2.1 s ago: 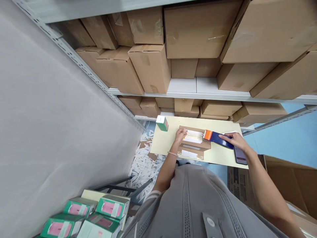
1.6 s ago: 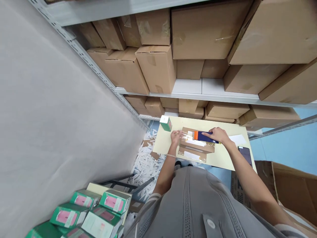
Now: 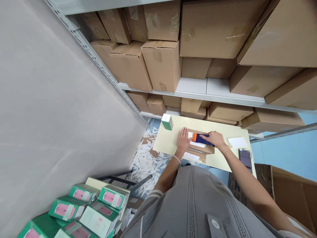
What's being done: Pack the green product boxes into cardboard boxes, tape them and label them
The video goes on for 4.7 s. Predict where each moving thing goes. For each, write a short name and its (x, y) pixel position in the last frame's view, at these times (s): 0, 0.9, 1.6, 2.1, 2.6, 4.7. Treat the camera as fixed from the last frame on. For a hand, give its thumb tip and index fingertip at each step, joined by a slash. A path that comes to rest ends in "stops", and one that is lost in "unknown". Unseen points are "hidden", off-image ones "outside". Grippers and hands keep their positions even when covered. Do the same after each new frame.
blue and orange tape dispenser: (203, 139) (240, 144) (233, 144) (232, 145) (237, 150) (229, 152)
small cardboard shipping box: (195, 145) (195, 145) (195, 145) (195, 145) (195, 145) (200, 136)
left hand: (192, 137)/(188, 129) (193, 139)/(195, 131) (197, 140)/(197, 132) (200, 142)/(202, 133) (200, 141)/(201, 133) (183, 124)/(185, 126)
right hand: (200, 135)/(207, 137) (232, 140)/(239, 146) (223, 141)/(232, 142) (226, 141)/(235, 146) (235, 145)/(239, 152) (223, 135)/(218, 135)

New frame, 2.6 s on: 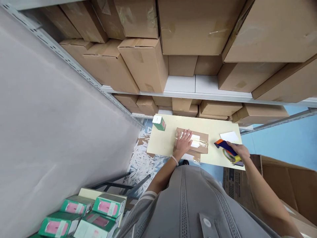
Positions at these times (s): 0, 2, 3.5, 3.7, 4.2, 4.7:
blue and orange tape dispenser: (227, 149) (215, 153) stops
small cardboard shipping box: (192, 143) (192, 136) (188, 136) (188, 137) (189, 137) (188, 140)
left hand: (192, 141)/(193, 132) (174, 126)/(176, 126) unknown
right hand: (226, 142)/(230, 148) (213, 134)/(209, 133) (211, 139)/(205, 139) (204, 140)/(205, 133) (205, 142)/(203, 136) (197, 146)/(205, 137)

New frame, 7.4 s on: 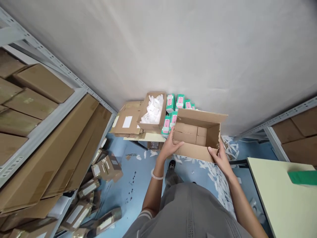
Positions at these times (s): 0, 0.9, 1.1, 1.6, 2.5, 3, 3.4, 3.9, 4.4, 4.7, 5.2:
small cardboard shipping box: (197, 135) (177, 117) (177, 116) (177, 116) (177, 115) (176, 115) (175, 115) (195, 118) (260, 161) outside outside
small white plastic packet: hidden hidden hidden hidden (170, 110) (271, 213) stops
left hand: (183, 142)/(174, 126) (156, 120)/(155, 117) (159, 120)/(158, 118) (155, 118)/(154, 117) (164, 109)/(169, 99) (166, 116)/(166, 111) (165, 115)/(165, 112) (182, 116)/(185, 111) (242, 152)/(243, 144) (316, 209)/(314, 198) outside
right hand: (210, 147)/(217, 134) (185, 124)/(187, 120) (186, 124)/(187, 120) (186, 123)/(187, 120) (185, 123)/(186, 120) (185, 123)/(187, 119) (185, 122)/(192, 116) (203, 133)/(216, 125) (275, 192)/(302, 190) outside outside

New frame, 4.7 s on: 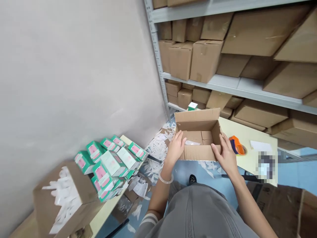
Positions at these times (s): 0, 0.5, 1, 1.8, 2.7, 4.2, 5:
small cardboard shipping box: (198, 135) (226, 129) (223, 125) (219, 126) (219, 127) (218, 127) (221, 124)
green product box: (193, 107) (193, 107) (193, 107) (193, 107) (193, 107) (199, 104) (222, 120)
left hand: (186, 139)/(185, 132) (214, 126)/(213, 124) (213, 123)/(214, 122) (211, 124)/(210, 126) (204, 115)/(206, 112) (195, 102)/(192, 96) (214, 116)/(210, 115)
right hand: (213, 145)/(219, 134) (238, 141)/(247, 136) (231, 136)/(240, 134) (227, 132)/(233, 132) (227, 133)/(233, 132) (226, 134)/(231, 133) (234, 125)/(232, 125)

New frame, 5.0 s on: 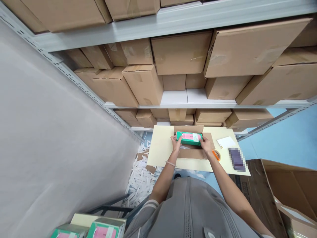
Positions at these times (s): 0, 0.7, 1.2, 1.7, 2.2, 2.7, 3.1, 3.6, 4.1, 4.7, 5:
green product box: (189, 138) (187, 145) (188, 146) (187, 145) (187, 145) (187, 145) (187, 145) (187, 145) hidden hidden hidden
right hand: (201, 139)/(199, 137) (195, 148)/(194, 147) (196, 146)/(195, 141) (209, 158)/(208, 153) (207, 152)/(208, 147) (205, 152)/(207, 145) (213, 149)/(216, 146) (200, 150)/(200, 145) (203, 144)/(201, 140) (199, 141)/(197, 128) (198, 144)/(196, 132)

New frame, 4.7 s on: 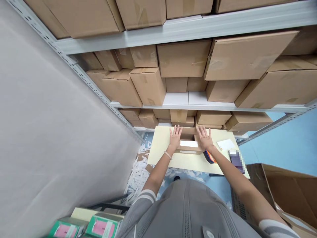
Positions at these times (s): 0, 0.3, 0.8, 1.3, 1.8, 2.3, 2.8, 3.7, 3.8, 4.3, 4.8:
blue and orange tape dispenser: (210, 157) (210, 157) (210, 157) (211, 153) (211, 151) (201, 136) (191, 144) (194, 147) (194, 147) (194, 146) (193, 140)
left hand: (178, 140)/(182, 128) (179, 141)/(184, 132) (190, 149)/(189, 141) (190, 149)/(188, 141) (190, 149)/(188, 141) (190, 148)/(188, 141) (182, 136)/(185, 135) (190, 139)/(191, 142) (190, 138)/(191, 142) (189, 139)/(190, 139) (187, 136)/(186, 136)
right hand: (199, 142)/(197, 129) (198, 144)/(196, 132) (195, 149)/(195, 141) (208, 160)/(209, 155) (213, 155)/(213, 155) (205, 143)/(205, 142) (198, 147)/(196, 146) (201, 151)/(201, 151) (201, 151)/(201, 151) (201, 150)/(199, 148) (196, 135)/(203, 141)

